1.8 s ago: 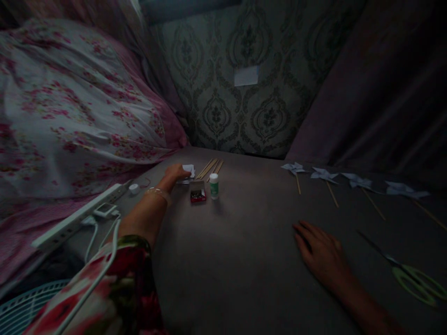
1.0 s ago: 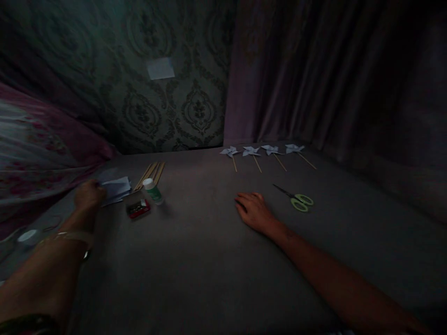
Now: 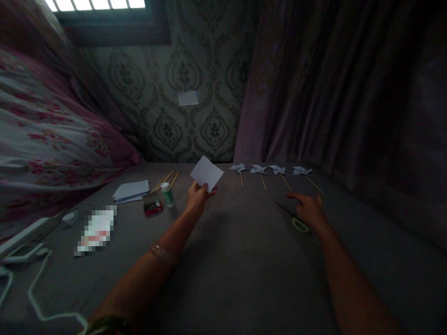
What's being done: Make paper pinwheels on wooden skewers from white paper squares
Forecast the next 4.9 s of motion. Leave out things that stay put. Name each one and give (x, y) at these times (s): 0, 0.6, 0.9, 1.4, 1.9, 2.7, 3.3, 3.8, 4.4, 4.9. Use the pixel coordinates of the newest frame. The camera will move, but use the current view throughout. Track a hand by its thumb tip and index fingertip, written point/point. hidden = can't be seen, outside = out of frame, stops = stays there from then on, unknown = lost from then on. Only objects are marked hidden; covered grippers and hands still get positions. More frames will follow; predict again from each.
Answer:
white paper square: (207, 173) (219, 182) (217, 184) (214, 184) (215, 184) (216, 168) (223, 174) stops
green-handled scissors: (294, 217) (294, 217) (294, 217) (295, 218) (283, 215) (259, 211) (236, 206) stops
left hand: (210, 182)/(207, 179) (224, 194)/(219, 196) (224, 195)/(218, 196) (222, 196)/(215, 198) (222, 196)/(216, 198) (225, 179)/(217, 184) (229, 186)/(226, 187) stops
right hand: (298, 202)/(285, 197) (265, 210)/(261, 211) (277, 208)/(273, 206) (300, 222)/(304, 222) (285, 218)/(291, 223) unknown

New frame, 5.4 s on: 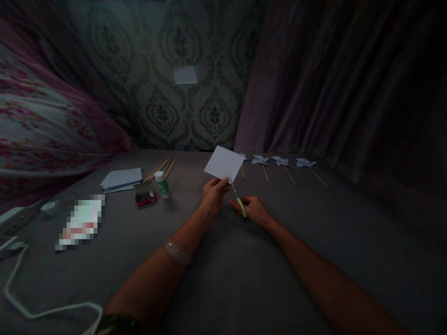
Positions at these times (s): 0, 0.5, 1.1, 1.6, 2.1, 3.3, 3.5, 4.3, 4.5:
white paper square: (224, 164) (225, 163) (228, 165) (228, 165) (228, 165) (239, 180) (239, 182) (241, 177) (242, 175)
green-handled scissors: (238, 198) (238, 197) (239, 197) (239, 196) (239, 196) (267, 181) (265, 181) stops
left hand: (231, 178)/(227, 179) (231, 178)/(227, 180) (233, 180)/(229, 183) (234, 180)/(229, 182) (233, 180)/(229, 182) (230, 183)/(228, 183) (230, 183)/(228, 184) (235, 182)/(231, 184) (239, 185)/(236, 185)
right hand: (229, 202)/(239, 211) (228, 203)/(239, 211) (229, 202)/(239, 211) (229, 202)/(239, 210) (229, 201)/(239, 210) (253, 182)/(254, 190) stops

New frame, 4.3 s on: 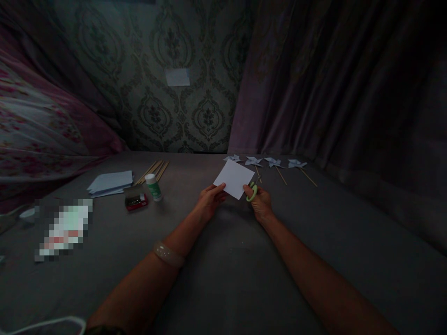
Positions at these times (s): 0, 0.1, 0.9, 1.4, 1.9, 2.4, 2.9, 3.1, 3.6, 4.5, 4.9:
white paper square: (234, 179) (235, 177) (216, 164) (216, 162) (219, 163) (221, 165) (220, 165) (220, 164) (220, 163) (223, 165) (224, 166)
green-handled scissors: (256, 185) (256, 184) (243, 190) (233, 199) (232, 199) (232, 198) (232, 198) (232, 198) (232, 197) stops
left hand: (228, 184)/(224, 186) (232, 187)/(229, 187) (222, 179)/(218, 182) (222, 177)/(218, 180) (225, 178)/(220, 180) (226, 179)/(221, 181) (225, 179)/(221, 181) (226, 179)/(221, 181) (225, 178)/(221, 179) (228, 181)/(223, 184) (230, 182)/(225, 186)
right hand: (243, 186)/(247, 191) (244, 185)/(247, 191) (233, 190)/(237, 199) (223, 201)/(229, 212) (223, 202)/(228, 214) (223, 200)/(229, 213) (223, 201)/(231, 212) (223, 201)/(232, 212) (222, 202)/(232, 213) (223, 201)/(234, 210) (223, 199)/(233, 209)

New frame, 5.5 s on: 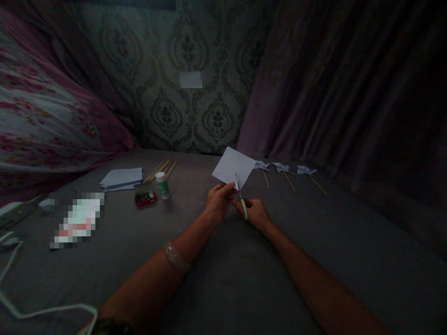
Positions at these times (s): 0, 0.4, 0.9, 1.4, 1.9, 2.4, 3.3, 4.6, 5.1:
white paper square: (234, 168) (233, 169) (233, 169) (233, 169) (231, 169) (225, 173) (239, 185) (235, 175) (225, 167)
green-handled scissors: (241, 197) (242, 197) (241, 197) (241, 197) (241, 200) (261, 191) (263, 187) (260, 189) (240, 203)
left hand: (237, 184)/(232, 186) (237, 184)/(232, 186) (237, 184)/(231, 187) (237, 184)/(231, 187) (235, 183)/(229, 187) (229, 183)/(223, 183) (229, 187)/(224, 188) (239, 189)/(234, 189) (232, 181)/(226, 183)
right hand: (231, 201)/(241, 213) (231, 201)/(241, 213) (230, 201)/(241, 213) (231, 201)/(241, 213) (231, 203)/(239, 213) (250, 187)/(251, 198) (250, 191)/(252, 196) (247, 188)/(249, 195) (229, 204)/(238, 215)

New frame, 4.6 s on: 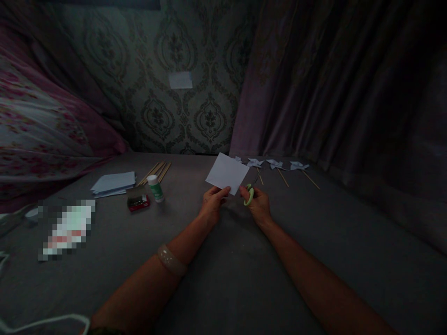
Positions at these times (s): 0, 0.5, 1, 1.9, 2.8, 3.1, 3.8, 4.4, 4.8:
white paper square: (228, 174) (217, 167) (219, 168) (219, 168) (219, 167) (218, 167) (226, 171) stops
green-handled scissors: (253, 187) (234, 202) (234, 200) (234, 200) stops
left hand: (232, 188)/(227, 188) (224, 180)/(219, 183) (226, 181)/(222, 183) (226, 182)/(222, 183) (226, 181)/(222, 183) (226, 181)/(221, 183) (232, 187)/(227, 189) stops
right hand: (240, 187)/(243, 193) (223, 204)/(232, 214) (225, 204)/(231, 216) (224, 204)/(232, 216) (223, 204)/(233, 215) (223, 203)/(234, 215) (226, 201)/(234, 211) stops

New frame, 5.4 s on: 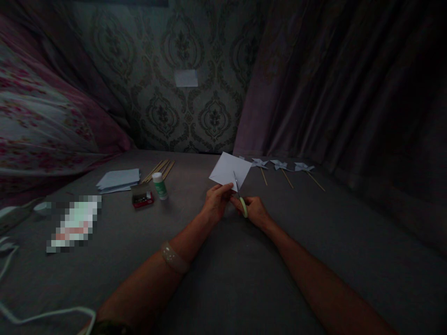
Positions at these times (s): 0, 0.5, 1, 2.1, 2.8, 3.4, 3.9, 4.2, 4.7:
white paper square: (230, 171) (230, 171) (230, 171) (211, 170) (230, 177) (236, 183) (237, 184) (239, 177) (226, 168)
green-handled scissors: (240, 196) (240, 196) (240, 196) (240, 199) (262, 186) (261, 187) (260, 188) (262, 186) (248, 174)
left hand: (235, 184)/(228, 188) (235, 184)/(228, 187) (235, 184)/(227, 188) (217, 180)/(211, 183) (224, 182)/(222, 182) (229, 184)/(227, 185) (228, 182)/(225, 183) (235, 186)/(232, 185) (226, 180)/(223, 182)
right hand: (230, 200)/(239, 212) (230, 200)/(239, 212) (230, 200)/(239, 212) (231, 200)/(237, 210) (251, 187)/(250, 193) (249, 187)/(250, 194) (247, 189)/(249, 193) (250, 186)/(251, 191) (236, 175)/(238, 181)

